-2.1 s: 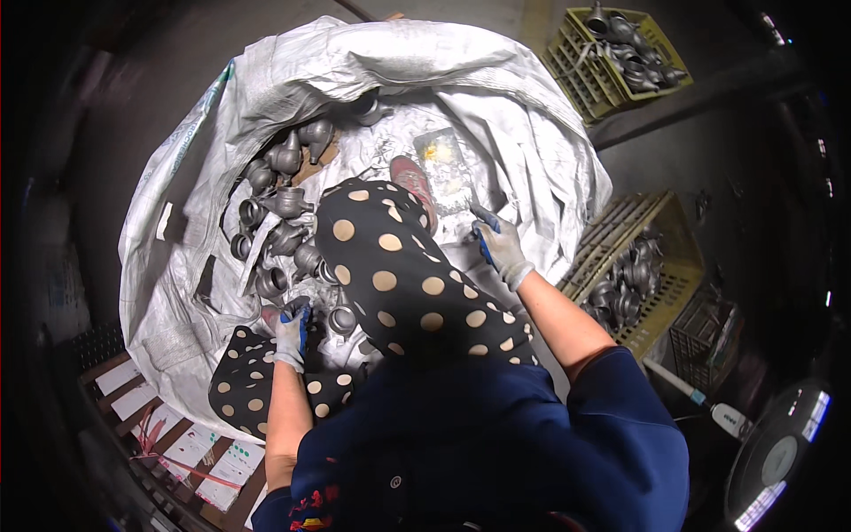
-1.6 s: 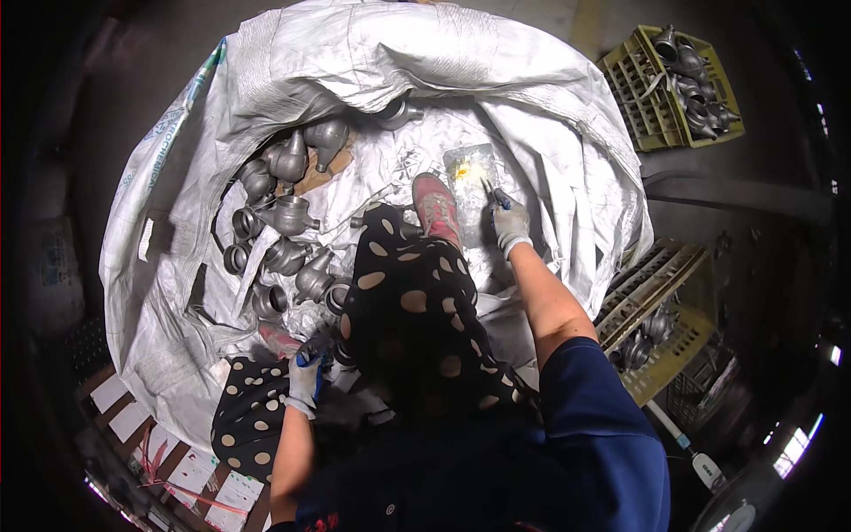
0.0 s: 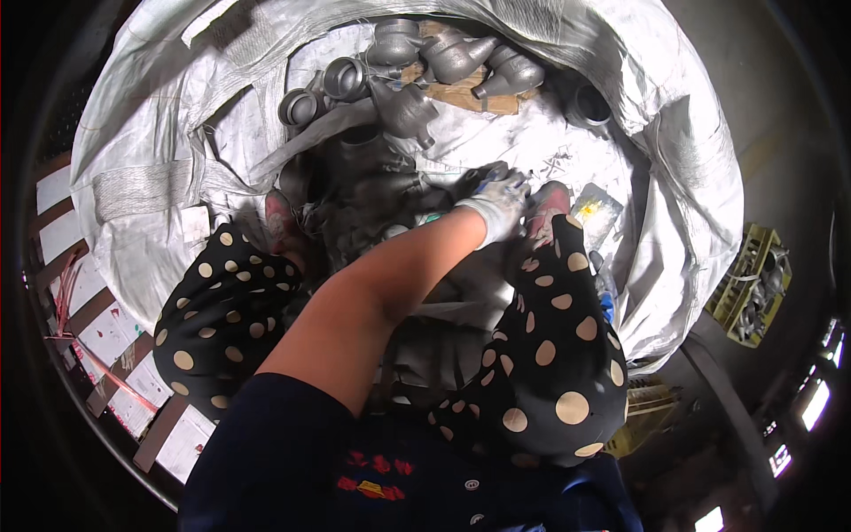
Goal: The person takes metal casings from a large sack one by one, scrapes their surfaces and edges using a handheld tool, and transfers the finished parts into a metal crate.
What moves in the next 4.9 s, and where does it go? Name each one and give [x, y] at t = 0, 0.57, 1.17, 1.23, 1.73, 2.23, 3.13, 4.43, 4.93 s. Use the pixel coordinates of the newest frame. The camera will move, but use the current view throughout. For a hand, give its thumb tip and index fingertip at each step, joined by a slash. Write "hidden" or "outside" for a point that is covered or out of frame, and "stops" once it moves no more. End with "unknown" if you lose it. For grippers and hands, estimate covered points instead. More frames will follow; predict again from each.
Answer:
flat metal scraping tool: hidden [671, 216] [418, 53] [435, 51] hidden hidden [188, 99] [183, 224] [181, 265]
gray metal casing: [476, 185] [437, 207] [167, 161] [202, 139] [194, 127] [173, 151] [143, 179] [155, 198] [140, 213]
left hand: [517, 220]/[530, 193] [441, 214]/[451, 203] [89, 244]/[115, 178] [113, 218]/[141, 158] [113, 179]/[132, 147] [88, 229]/[93, 173] [110, 188]/[122, 152] [151, 164]/[170, 126] [132, 167]/[139, 128]
right hand: [608, 275]/[604, 254] [649, 248]/[632, 204] [323, 118]/[311, 54] [346, 92]/[338, 56] [344, 42]/[311, 45] [334, 50]/[297, 77] [185, 149]/[196, 142] [176, 275]/[166, 204] [173, 294]/[150, 230]

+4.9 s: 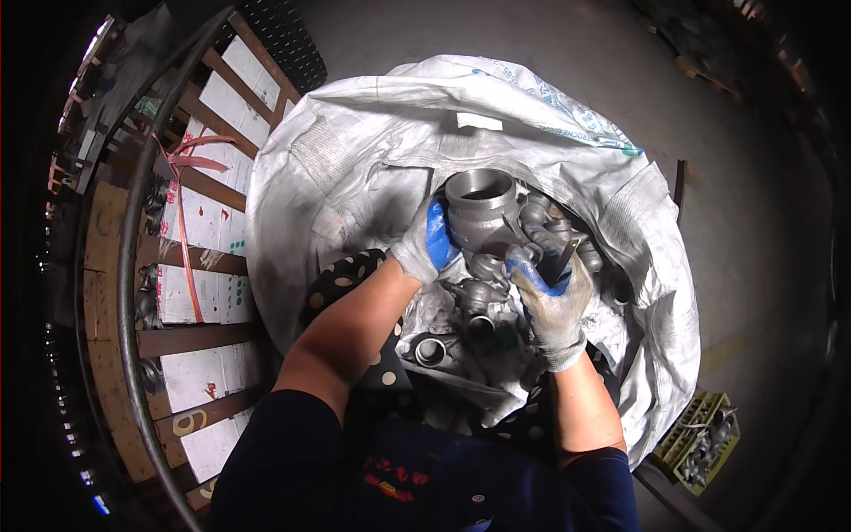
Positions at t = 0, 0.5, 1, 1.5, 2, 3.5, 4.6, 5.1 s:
flat metal scraping tool: [564, 261] [579, 249] [557, 226] [509, 244] [503, 247] [540, 234] [583, 228] [625, 232]
gray metal casing: [484, 213] [513, 236] [501, 234] [477, 201] [476, 201] [470, 216] [521, 251] [524, 231]
left hand: [459, 178]/[505, 179] [466, 195]/[474, 186] [481, 245]/[492, 234] [470, 241]/[478, 219] [475, 239]/[479, 213] [454, 219]/[469, 210] [506, 272]/[517, 227] [461, 211]/[484, 210]
right hand: [506, 263]/[533, 236] [539, 252]/[560, 232] [532, 262]/[551, 221] [522, 277]/[520, 252] [515, 278]/[508, 246] [531, 271]/[534, 241] [541, 249]/[549, 224] [590, 238]/[580, 219]

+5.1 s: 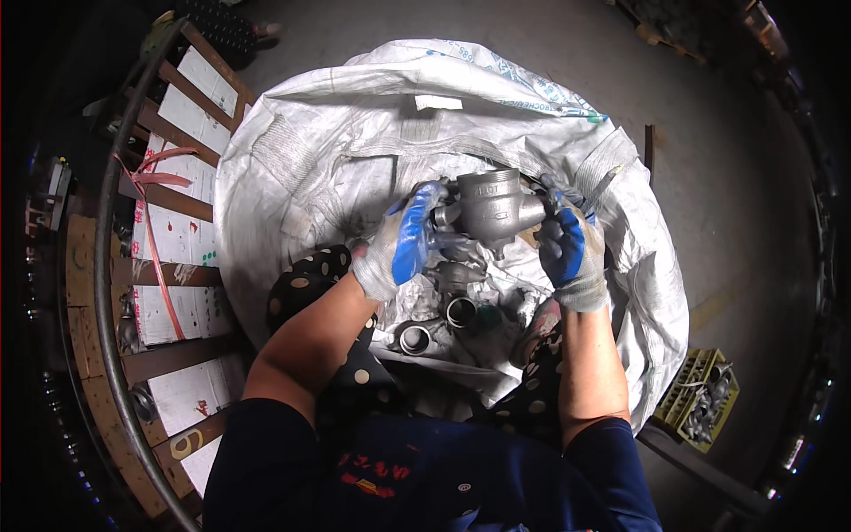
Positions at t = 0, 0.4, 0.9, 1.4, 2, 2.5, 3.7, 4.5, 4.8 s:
flat metal scraping tool: [596, 194] [587, 185] [566, 186] [552, 187] [561, 188] [559, 178] [536, 188] [492, 197] [519, 195]
gray metal casing: [491, 205] [484, 192] [473, 202] [471, 204] [475, 209] [467, 199] hidden hidden hidden
gray metal casing: [415, 338] [415, 338] [415, 338] [415, 338] [415, 338] [415, 338] [415, 338] [397, 312] [442, 251]
left hand: [424, 192]/[448, 188] [425, 185]/[438, 175] [416, 190]/[428, 173] [430, 206]/[423, 162] [396, 177]/[425, 174] [416, 187]/[427, 169] [404, 261]/[400, 258] [384, 296]/[389, 292] [425, 231]/[443, 225]
right hand: [559, 205]/[547, 187] [544, 206]/[539, 189] [535, 207]/[533, 210] [532, 204]/[531, 222] [529, 234]/[528, 198] [538, 223]/[535, 197] [532, 232]/[521, 212] [502, 230]/[487, 209] [503, 226]/[501, 208]

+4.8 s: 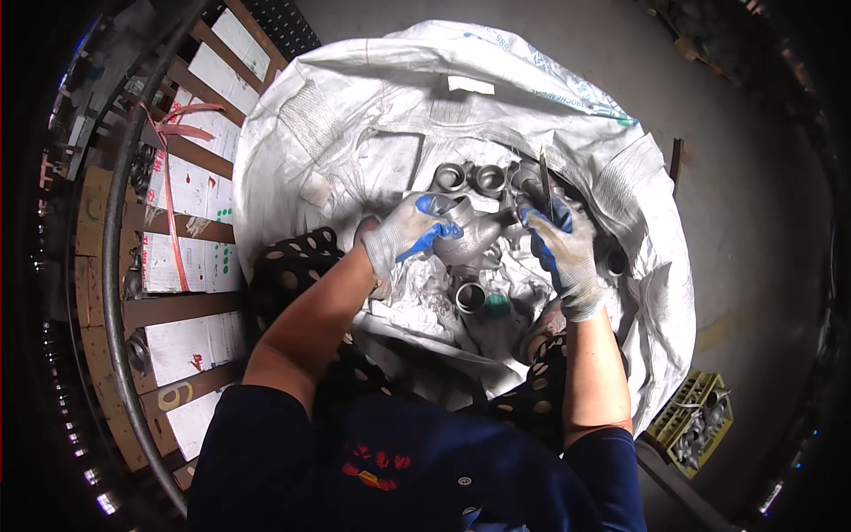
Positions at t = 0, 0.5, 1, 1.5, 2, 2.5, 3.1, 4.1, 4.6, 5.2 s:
flat metal scraping tool: [547, 186] [600, 191] [591, 184] [584, 178] [587, 184] [593, 181] [587, 170] [587, 174] [578, 181] [547, 188]
gray metal casing: [464, 231] [513, 175] [508, 159] [490, 165] [490, 165] [489, 165] [469, 168] [494, 158] [484, 171] [50, 189]
left hand: [449, 210]/[467, 207] [453, 154]/[469, 153] [451, 145]/[466, 130] [453, 138]/[460, 122] [443, 143]/[457, 131] [450, 146]/[459, 129] [432, 134]/[443, 132] [442, 135]/[457, 148] [446, 141]/[453, 125] [53, 174]/[48, 174]
right hand: [527, 215]/[527, 197] [566, 199]/[558, 180] [569, 181]/[559, 177] [542, 207]/[545, 178] [549, 204]/[549, 200] [559, 199]/[557, 190] [544, 209]/[539, 189] [552, 214]/[553, 171] [544, 216]/[547, 193] [523, 218]/[510, 193]

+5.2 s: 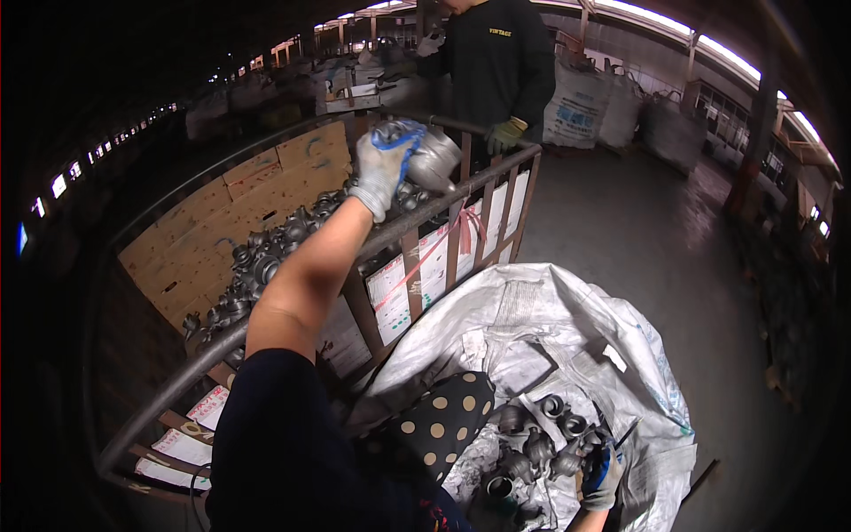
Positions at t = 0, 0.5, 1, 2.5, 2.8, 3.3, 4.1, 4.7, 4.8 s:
flat metal scraping tool: [622, 440] [619, 433] [610, 432] [625, 443] [625, 457] [625, 453] [640, 445] [625, 430] [626, 431]
gray metal casing: [428, 158] [396, 208] hidden hidden hidden hidden hidden hidden hidden
gray metal casing: [499, 489] [499, 489] [499, 489] [497, 484] [484, 493] [501, 501] [586, 431] stops
left hand: [415, 141]/[409, 132] [397, 186]/[381, 184] [420, 197]/[412, 199] [506, 488]/[509, 478] [472, 498]/[479, 497] [515, 492]/[515, 492] [597, 415]/[599, 414] [595, 416]/[590, 412] [596, 416]/[589, 412]
right hand: [598, 449]/[601, 433] [590, 453]/[593, 438] [596, 444]/[591, 433] [607, 463]/[603, 455] [608, 469]/[606, 462] [614, 459]/[608, 449] [617, 447]/[624, 440] [612, 435]/[604, 433] [611, 435]/[603, 433]

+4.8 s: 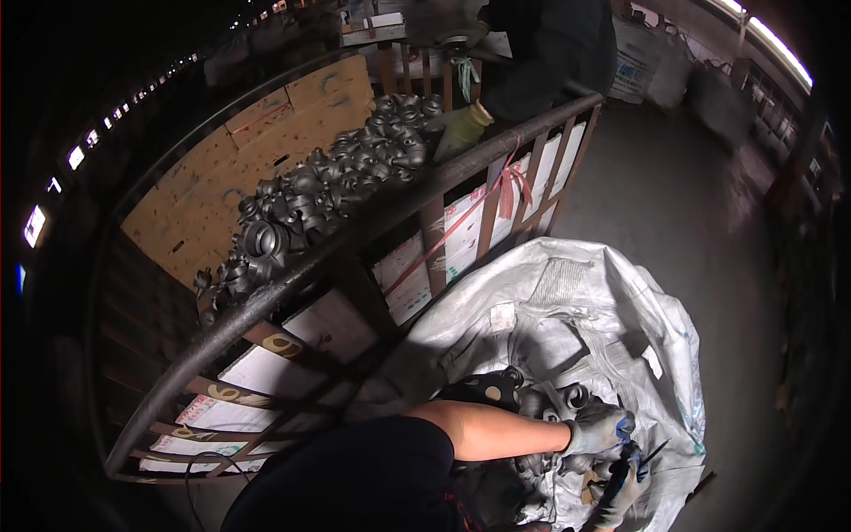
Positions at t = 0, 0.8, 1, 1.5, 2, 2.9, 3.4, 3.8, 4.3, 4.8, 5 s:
flat metal scraping tool: [650, 455] [673, 425] [668, 428] [663, 442] [670, 467] [668, 462] [671, 467] [670, 468] [674, 473] [608, 445] [614, 443]
gray metal casing: [608, 443] [646, 375] [641, 376] [656, 405] [667, 427] [665, 431] [652, 430] [648, 434] [652, 437] [605, 450] [596, 440]
left hand: [625, 433]/[619, 427] [623, 348]/[627, 355] [619, 343]/[623, 351] [639, 372]/[650, 365] [650, 404]/[662, 381] [640, 402]/[666, 380] [631, 387]/[640, 384] [630, 396]/[639, 396] [635, 402]/[648, 396] [640, 407]/[652, 399] [627, 375]/[632, 370]
right hand: [635, 456]/[628, 452] [637, 426]/[648, 412] [622, 434]/[646, 408] [644, 446]/[642, 438] [646, 466]/[645, 464] [654, 464]/[646, 459] [647, 466]/[646, 458] [646, 462]/[644, 459] [637, 467]/[649, 459] [604, 452]/[609, 444] [606, 461]/[618, 443]

